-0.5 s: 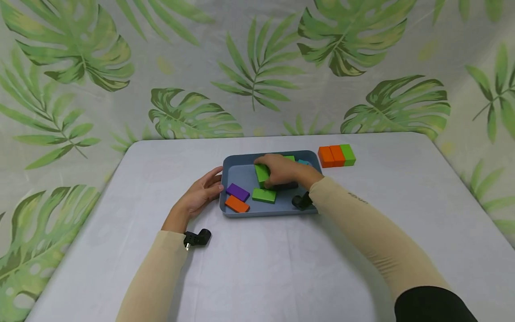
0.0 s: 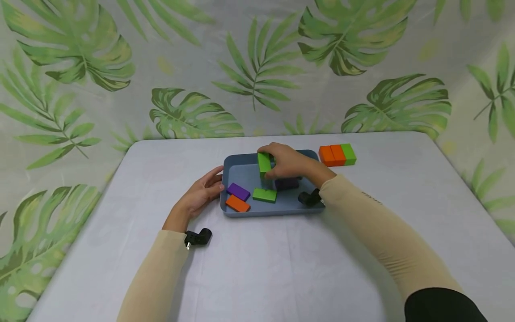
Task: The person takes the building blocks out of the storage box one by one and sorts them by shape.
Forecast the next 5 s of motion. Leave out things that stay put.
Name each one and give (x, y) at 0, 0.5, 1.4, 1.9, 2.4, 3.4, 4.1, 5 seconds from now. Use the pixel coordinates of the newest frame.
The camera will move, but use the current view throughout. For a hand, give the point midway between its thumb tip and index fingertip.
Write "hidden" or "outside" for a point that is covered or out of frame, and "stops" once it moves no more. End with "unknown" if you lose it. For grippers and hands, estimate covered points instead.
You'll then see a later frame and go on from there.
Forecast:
green rectangular block: (265, 165) (273, 157) (312, 150) (343, 143) (364, 142) (363, 150) (359, 153) (357, 154)
right hand: (265, 164) (274, 157) (313, 151) (342, 142) (361, 141) (362, 149) (359, 151) (356, 154)

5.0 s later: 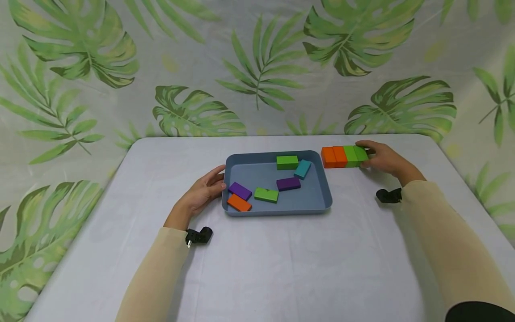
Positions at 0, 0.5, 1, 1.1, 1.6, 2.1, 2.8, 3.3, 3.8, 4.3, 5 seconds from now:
green rectangular block: (287, 162) (287, 162) (287, 162) (287, 162) (287, 162) (287, 162) (286, 163) (285, 164) (280, 166) stops
right hand: (359, 155) (360, 149) (360, 130) (355, 129) (323, 138) (293, 158) (285, 164) (287, 165) (282, 166) (281, 169) (278, 168)

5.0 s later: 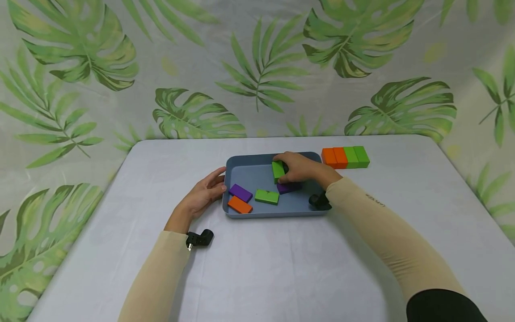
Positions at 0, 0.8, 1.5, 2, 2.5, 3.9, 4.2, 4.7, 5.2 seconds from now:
green rectangular block: (278, 171) (279, 165) (282, 163) (284, 161) (289, 160) (378, 154) (386, 156) (383, 157) (377, 156)
right hand: (278, 170) (279, 163) (282, 161) (285, 161) (290, 159) (376, 153) (383, 154) (382, 154) (376, 154)

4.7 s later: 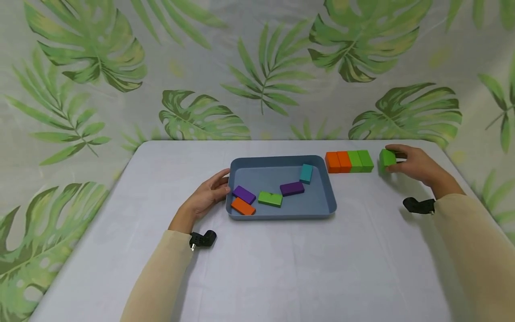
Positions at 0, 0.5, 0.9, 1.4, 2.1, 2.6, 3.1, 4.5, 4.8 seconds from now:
green rectangular block: (387, 161) (381, 160) (379, 161) stops
right hand: (386, 158) (380, 158) (379, 159) (376, 158) (375, 159) (388, 148) (387, 135) (272, 183) (262, 194)

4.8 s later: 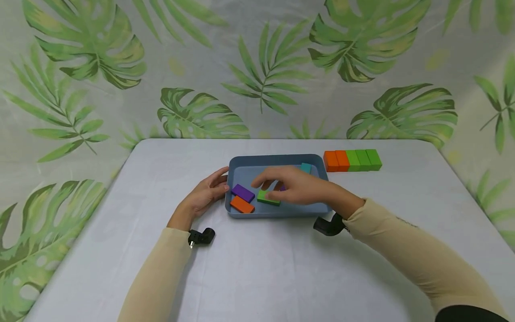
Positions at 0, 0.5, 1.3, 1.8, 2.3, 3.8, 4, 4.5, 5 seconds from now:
flat green block: (269, 198) (269, 198) (267, 196) (267, 198) (267, 199) (283, 184) (290, 182) (326, 173) (357, 172)
right hand: (262, 192) (256, 200) (266, 195) (270, 197) (267, 197) (283, 184) (290, 181) (325, 174) (355, 174)

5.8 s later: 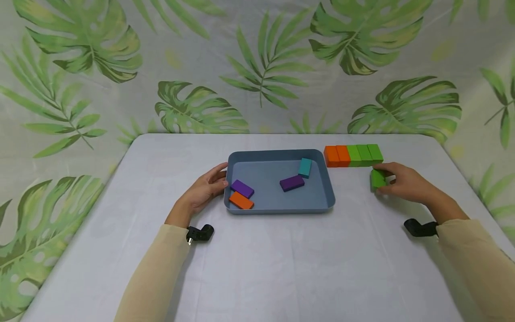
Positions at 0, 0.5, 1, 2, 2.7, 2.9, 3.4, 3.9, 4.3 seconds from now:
flat green block: (377, 180) (380, 180) (381, 180) (387, 191) (389, 194) (390, 194) (389, 194) (389, 194) hidden
right hand: (376, 179) (378, 181) (379, 180) (384, 191) (386, 195) (387, 195) (384, 171) (337, 159) (301, 170)

